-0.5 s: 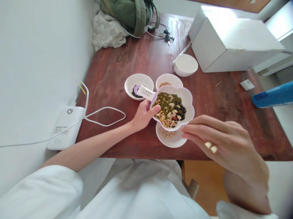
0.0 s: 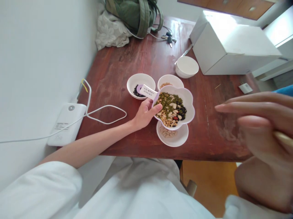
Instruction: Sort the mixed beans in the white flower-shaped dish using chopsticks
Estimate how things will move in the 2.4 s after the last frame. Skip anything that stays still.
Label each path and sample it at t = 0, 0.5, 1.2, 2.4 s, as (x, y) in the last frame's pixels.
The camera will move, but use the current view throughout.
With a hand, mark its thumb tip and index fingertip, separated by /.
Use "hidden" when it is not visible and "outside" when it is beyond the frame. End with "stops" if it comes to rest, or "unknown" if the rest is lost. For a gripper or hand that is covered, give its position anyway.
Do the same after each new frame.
pair of wooden chopsticks: (283, 138) (225, 96) hidden (206, 110)
right hand: (220, 117)/(210, 112) (276, 72)/(241, 90) unknown

